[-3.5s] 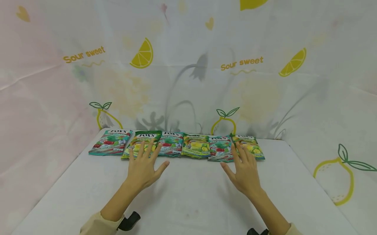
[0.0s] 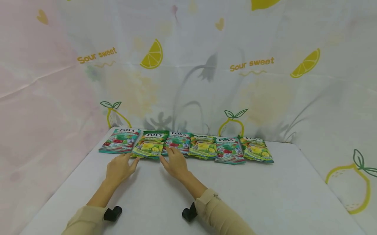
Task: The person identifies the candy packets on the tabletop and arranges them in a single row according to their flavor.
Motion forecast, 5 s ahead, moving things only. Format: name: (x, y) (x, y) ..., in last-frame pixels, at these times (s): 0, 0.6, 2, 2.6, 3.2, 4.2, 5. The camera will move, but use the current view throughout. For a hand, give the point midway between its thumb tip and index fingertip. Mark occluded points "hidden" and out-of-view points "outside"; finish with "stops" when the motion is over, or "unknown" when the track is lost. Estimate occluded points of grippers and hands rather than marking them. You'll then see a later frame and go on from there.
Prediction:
green and yellow Fox's candy bag: (150, 144) (150, 144) (150, 146) (150, 151) (146, 154) (117, 166) (99, 172)
left hand: (131, 157) (129, 158) (129, 157) (129, 160) (123, 161) (92, 176) (70, 183)
right hand: (159, 152) (159, 155) (156, 154) (155, 157) (152, 161) (124, 174) (107, 180)

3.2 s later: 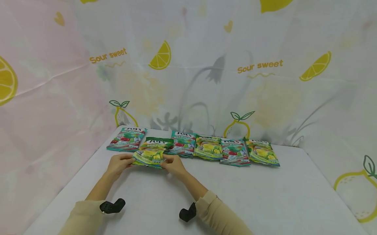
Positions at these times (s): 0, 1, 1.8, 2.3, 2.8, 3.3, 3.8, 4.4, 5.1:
green and yellow Fox's candy bag: (153, 153) (124, 163) (107, 168) (100, 170) (97, 171) stops
left hand: (130, 159) (100, 172) (79, 178) (70, 182) (68, 182) (70, 184) (69, 183) (105, 172) (148, 165)
right hand: (157, 160) (131, 172) (114, 177) (106, 178) (103, 187) (103, 187) (106, 187) (121, 178) (157, 172)

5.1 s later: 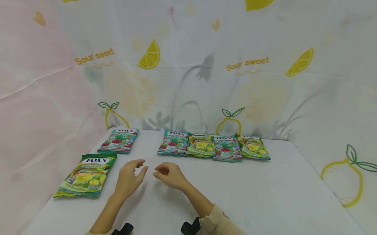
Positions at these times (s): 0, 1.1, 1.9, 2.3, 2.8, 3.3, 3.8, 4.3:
left hand: (142, 166) (178, 164) (186, 157) (186, 155) stops
right hand: (151, 173) (198, 166) (212, 157) (212, 154) (209, 151) stops

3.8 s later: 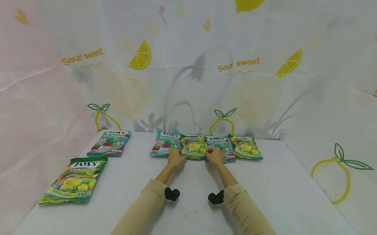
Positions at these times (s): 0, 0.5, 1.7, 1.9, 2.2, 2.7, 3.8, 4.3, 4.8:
green and yellow Fox's candy bag: (194, 147) (194, 147) (195, 148) (195, 149) (194, 150) (194, 151) (195, 156) (194, 160) (194, 163)
left hand: (180, 156) (181, 154) (181, 156) (182, 157) (181, 158) (181, 159) (181, 165) (181, 169) (179, 172)
right hand: (203, 152) (203, 153) (203, 156) (203, 157) (202, 158) (202, 160) (204, 164) (203, 169) (203, 172)

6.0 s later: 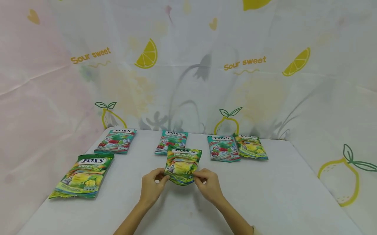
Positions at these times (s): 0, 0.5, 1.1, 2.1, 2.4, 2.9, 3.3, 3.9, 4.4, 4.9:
green and yellow Fox's candy bag: (182, 166) (172, 167) (160, 168) (139, 172) (134, 173) (127, 174) (122, 176) (116, 176) (117, 178) (119, 179)
left hand: (165, 176) (155, 177) (142, 180) (120, 184) (115, 185) (106, 185) (100, 186) (91, 187) (89, 187) (93, 188)
right hand: (190, 177) (179, 177) (167, 178) (147, 181) (141, 182) (133, 182) (128, 185) (124, 186) (123, 189) (126, 195)

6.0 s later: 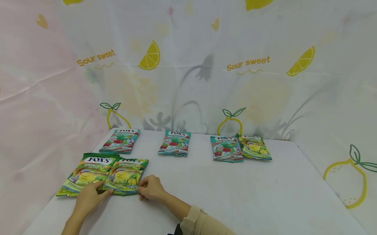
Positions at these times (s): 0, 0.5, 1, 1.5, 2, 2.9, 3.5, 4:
left hand: (105, 187) (106, 189) (107, 189) (106, 189) (106, 188) (132, 179) (153, 179) (166, 180)
right hand: (133, 191) (135, 191) (135, 192) (135, 192) (135, 192) (149, 186) (163, 183) (174, 182)

